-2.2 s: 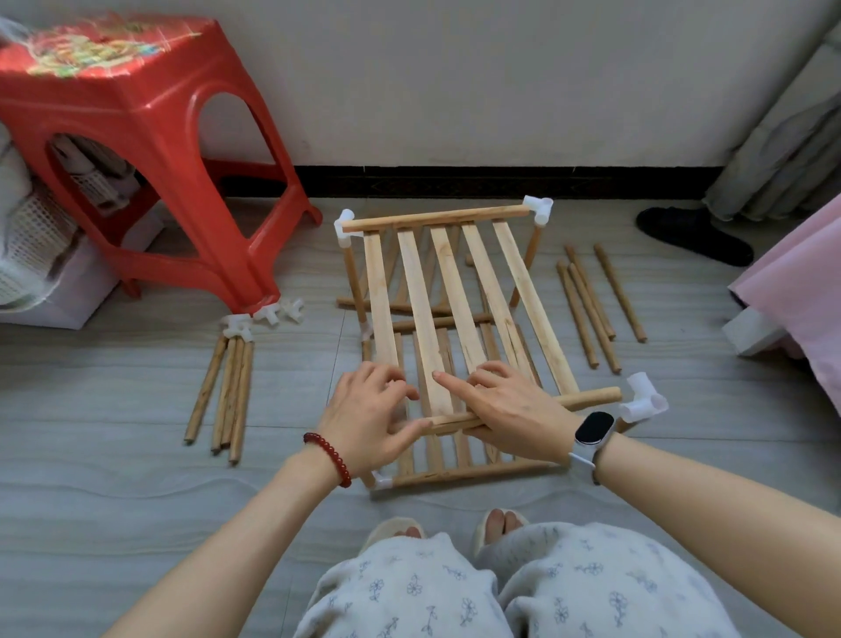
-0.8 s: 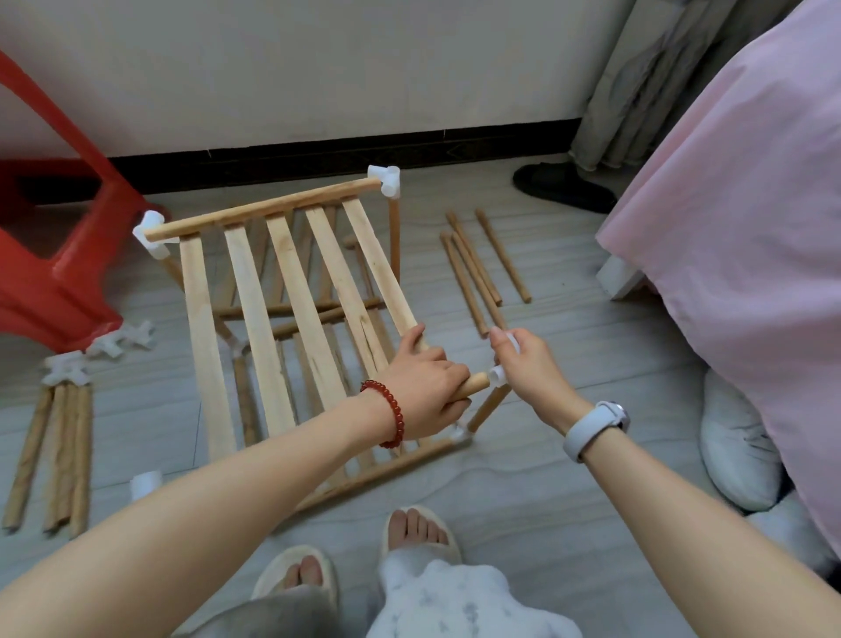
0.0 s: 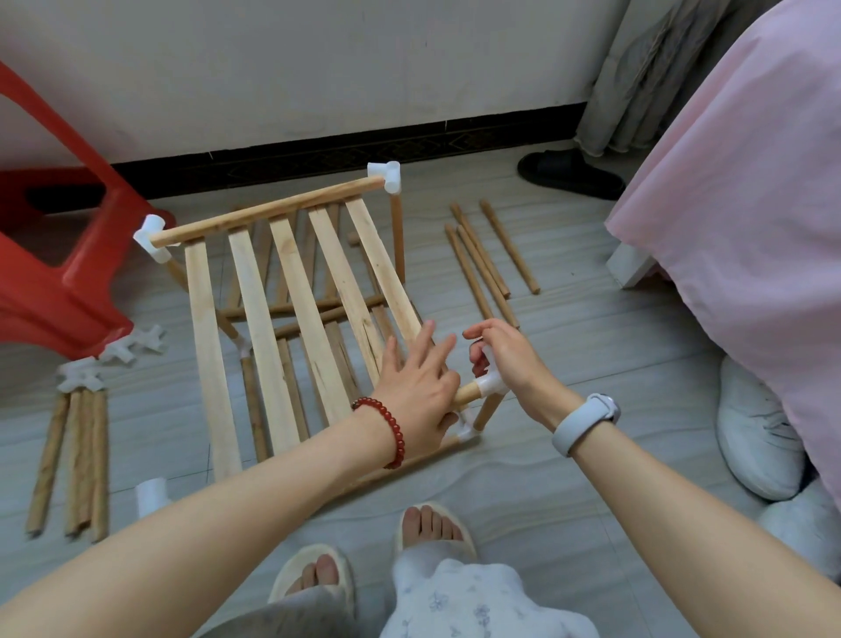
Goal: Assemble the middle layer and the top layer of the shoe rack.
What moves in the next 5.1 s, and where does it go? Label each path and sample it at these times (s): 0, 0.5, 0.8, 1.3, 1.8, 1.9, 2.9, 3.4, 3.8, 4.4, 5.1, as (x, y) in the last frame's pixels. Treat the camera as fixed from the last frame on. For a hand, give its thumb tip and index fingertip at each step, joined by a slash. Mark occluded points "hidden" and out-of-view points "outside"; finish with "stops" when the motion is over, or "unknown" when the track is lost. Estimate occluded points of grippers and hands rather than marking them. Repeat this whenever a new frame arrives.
wooden slatted shoe rack: (309, 335) (311, 353) (313, 353) (305, 320) (304, 322) (305, 322) (322, 318) (321, 314) (331, 316) (327, 318) (326, 326)
left hand: (453, 409)/(447, 380) (447, 410)/(445, 355) (358, 223)/(358, 203) (355, 182)/(352, 183) (357, 186)/(356, 189) (357, 184)/(355, 187) (162, 217)/(165, 239) (154, 230)/(160, 249) (163, 249)/(168, 241) (148, 259)/(158, 255) (172, 251)/(185, 242)
right hand: (486, 337)/(465, 334) (463, 320)/(445, 314) (431, 208)/(416, 200) (384, 168)/(373, 177) (391, 166)/(378, 180) (388, 166)/(376, 181) (197, 231)/(208, 225) (203, 223)/(219, 224) (205, 223)/(222, 226) (206, 228)/(223, 232) (202, 225)/(212, 226)

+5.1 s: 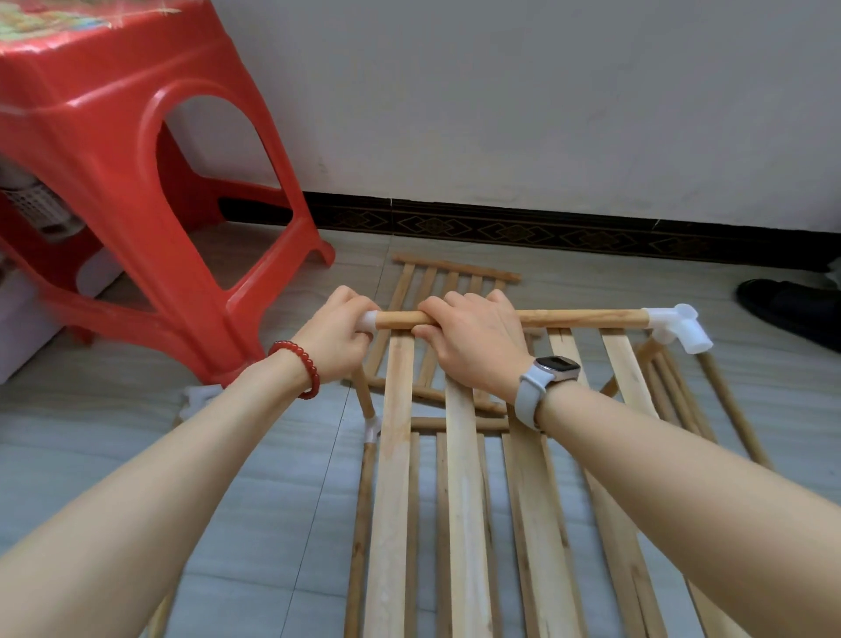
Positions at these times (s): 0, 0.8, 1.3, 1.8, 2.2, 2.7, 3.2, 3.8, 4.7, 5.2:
wooden slatted shoe rack: (519, 480) (511, 469) (526, 521) (526, 501) (514, 512) (521, 496) (521, 496) (521, 496) (504, 486) (509, 494)
round wooden rod: (677, 401) (677, 401) (677, 401) (677, 401) (677, 401) (700, 422) (711, 426) (526, 373) outside (824, 551)
round wooden rod: (658, 399) (658, 399) (658, 399) (658, 399) (658, 399) (679, 421) (707, 433) (506, 419) (496, 337) (500, 349)
left hand: (364, 327)/(381, 320) (352, 287)/(365, 298) (283, 485)/(302, 490) (299, 599)/(326, 630) (532, 474)/(514, 429) (656, 374)/(640, 295) (654, 377)/(633, 302) (497, 478)/(476, 392) (513, 344)/(509, 321) (560, 365)/(556, 329)
right hand: (416, 312)/(420, 310) (665, 301)/(644, 312) (800, 503)/(753, 481) (823, 635)/outside (780, 555)/(747, 561) (700, 491)/(734, 487) (713, 497)/(716, 502) (665, 495)/(653, 482) (830, 422)/(797, 400) (801, 472)/(771, 446)

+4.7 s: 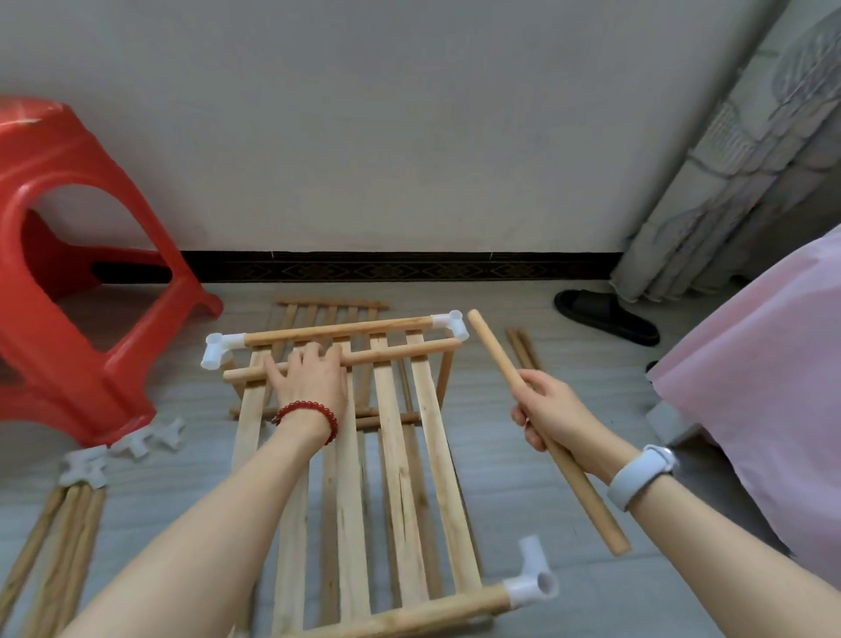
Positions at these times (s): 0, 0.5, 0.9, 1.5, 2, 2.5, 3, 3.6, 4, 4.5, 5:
wooden slatted shoe rack: (348, 467) (351, 472) (348, 466) (349, 469) (331, 465) (259, 490) (243, 532) (222, 525) (214, 541) (206, 550) (222, 524)
round wooden rod: (547, 430) (539, 461) (517, 460) (509, 442) (485, 468) (409, 550) (391, 581) (350, 595) (348, 608) outside outside
round wooden rod: (342, 359) (348, 367) (352, 378) (357, 384) (346, 401) outside stops
left hand: (341, 361)/(341, 346) (374, 371)/(374, 347) (398, 391)/(384, 363) (396, 390)/(387, 375) (341, 408)/(371, 388) (297, 590)/(304, 575) outside outside outside outside outside
right hand: (514, 380)/(503, 371) (510, 413)/(499, 401) (495, 412)/(486, 401) (484, 393)/(474, 391) (474, 416)/(463, 419) (421, 502)/(406, 514) outside/(359, 619) outside outside outside outside

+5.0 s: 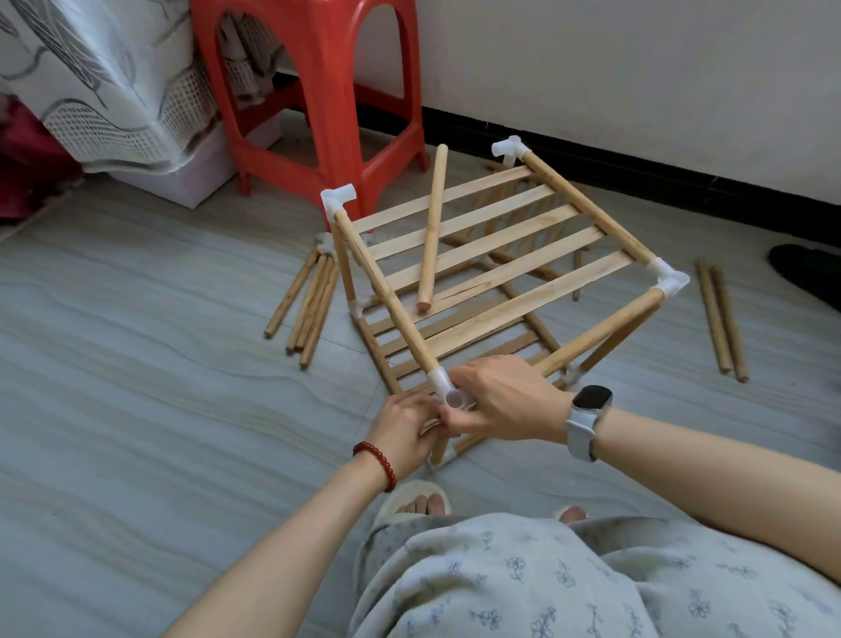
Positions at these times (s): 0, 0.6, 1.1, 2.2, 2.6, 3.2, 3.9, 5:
wooden slatted shoe rack: (480, 270) (481, 261) (490, 261) (493, 262) (498, 261) (494, 262) (500, 255) (496, 260)
round wooden rod: (568, 351) (580, 340) (583, 328) (576, 338) (577, 338) (583, 335) (586, 339) (593, 333)
left hand: (442, 423)/(441, 416) (462, 434)/(462, 433) (498, 386)/(492, 359) (464, 397)/(466, 369) (483, 407)/(475, 381) (502, 399)/(480, 378) (430, 385)/(455, 351) (435, 317)/(425, 332)
right hand: (434, 402)/(470, 398) (456, 400)/(478, 388) (502, 388)/(503, 374) (489, 396)/(494, 385) (489, 392)/(490, 378) (495, 394)/(496, 381) (498, 402)/(501, 388) (465, 398)/(487, 374)

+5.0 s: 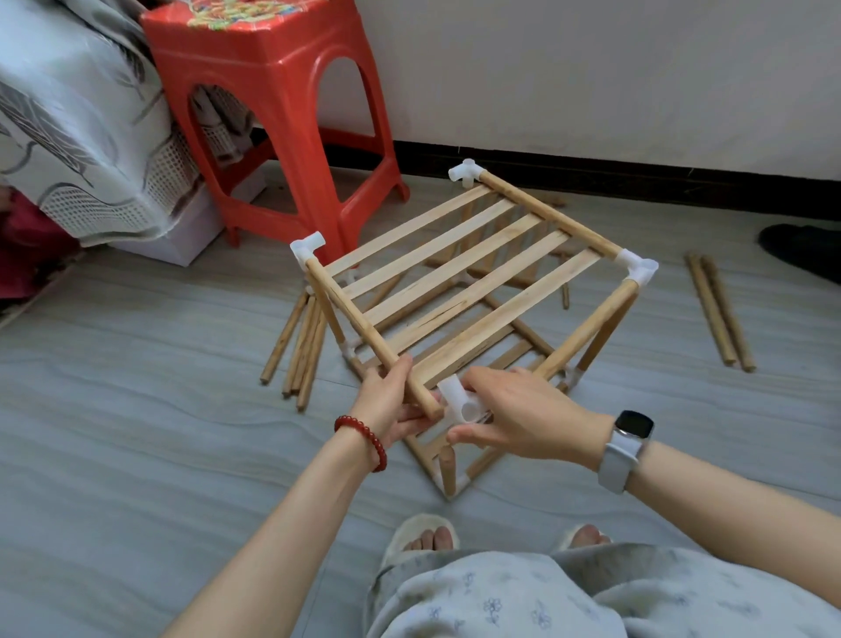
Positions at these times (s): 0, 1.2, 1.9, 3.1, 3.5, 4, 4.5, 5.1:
round wooden rod: (561, 353) (551, 347) (516, 356) (523, 363) (527, 365) (531, 359) (525, 362) (539, 360)
left hand: (409, 353)/(404, 367) (416, 390)/(416, 409) (349, 373)/(364, 395) (374, 361)/(383, 374) (370, 355)/(376, 370) (357, 402)/(381, 395) (385, 442)/(396, 421) (395, 339)/(387, 323)
right hand: (441, 433)/(464, 404) (475, 409)/(473, 394) (422, 407)/(427, 394) (383, 436)/(418, 417) (386, 439)/(417, 418) (382, 427)/(410, 409) (377, 424)/(399, 409) (441, 360)/(469, 387)

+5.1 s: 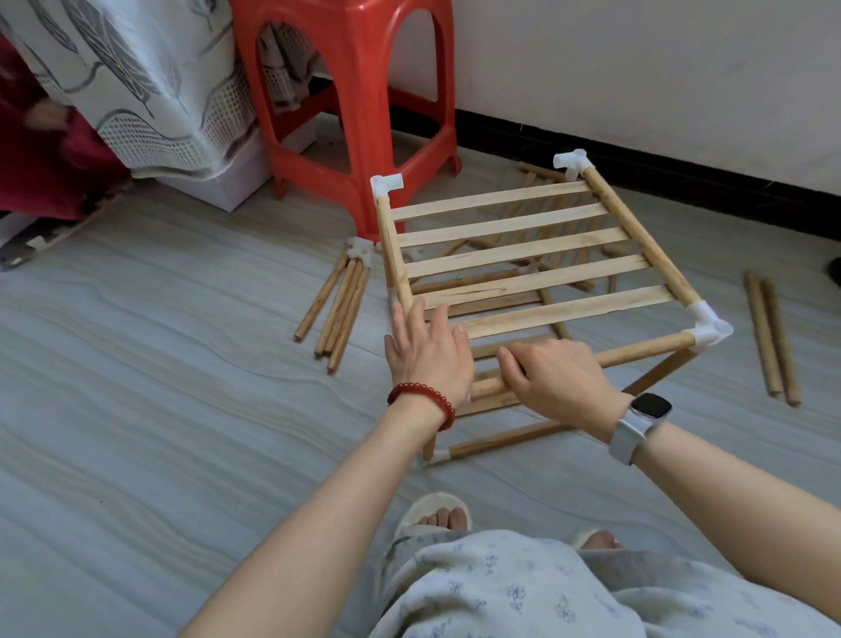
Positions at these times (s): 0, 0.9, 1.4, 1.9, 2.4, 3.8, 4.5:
wooden slatted shoe rack: (515, 276) (568, 324) (632, 326) (722, 348) (731, 350) (731, 350) (713, 337)
round wooden rod: (589, 362) (708, 373) (816, 358) outside outside outside outside
round wooden rod: (456, 253) (456, 253) (456, 253) (456, 253) (456, 253) (565, 213) (641, 339)
left hand: (453, 320)/(443, 302) (475, 311)/(463, 282) (501, 350)/(499, 340) (659, 450)/(657, 445) (436, 303)/(434, 299) (517, 313)/(532, 319) (545, 280)/(568, 275)
right hand: (497, 349)/(523, 380) (696, 383)/(700, 403) (583, 410)/(548, 363) (758, 402)/(740, 414) (517, 335)/(500, 320) (542, 219)/(547, 224) (655, 356)/(655, 349)

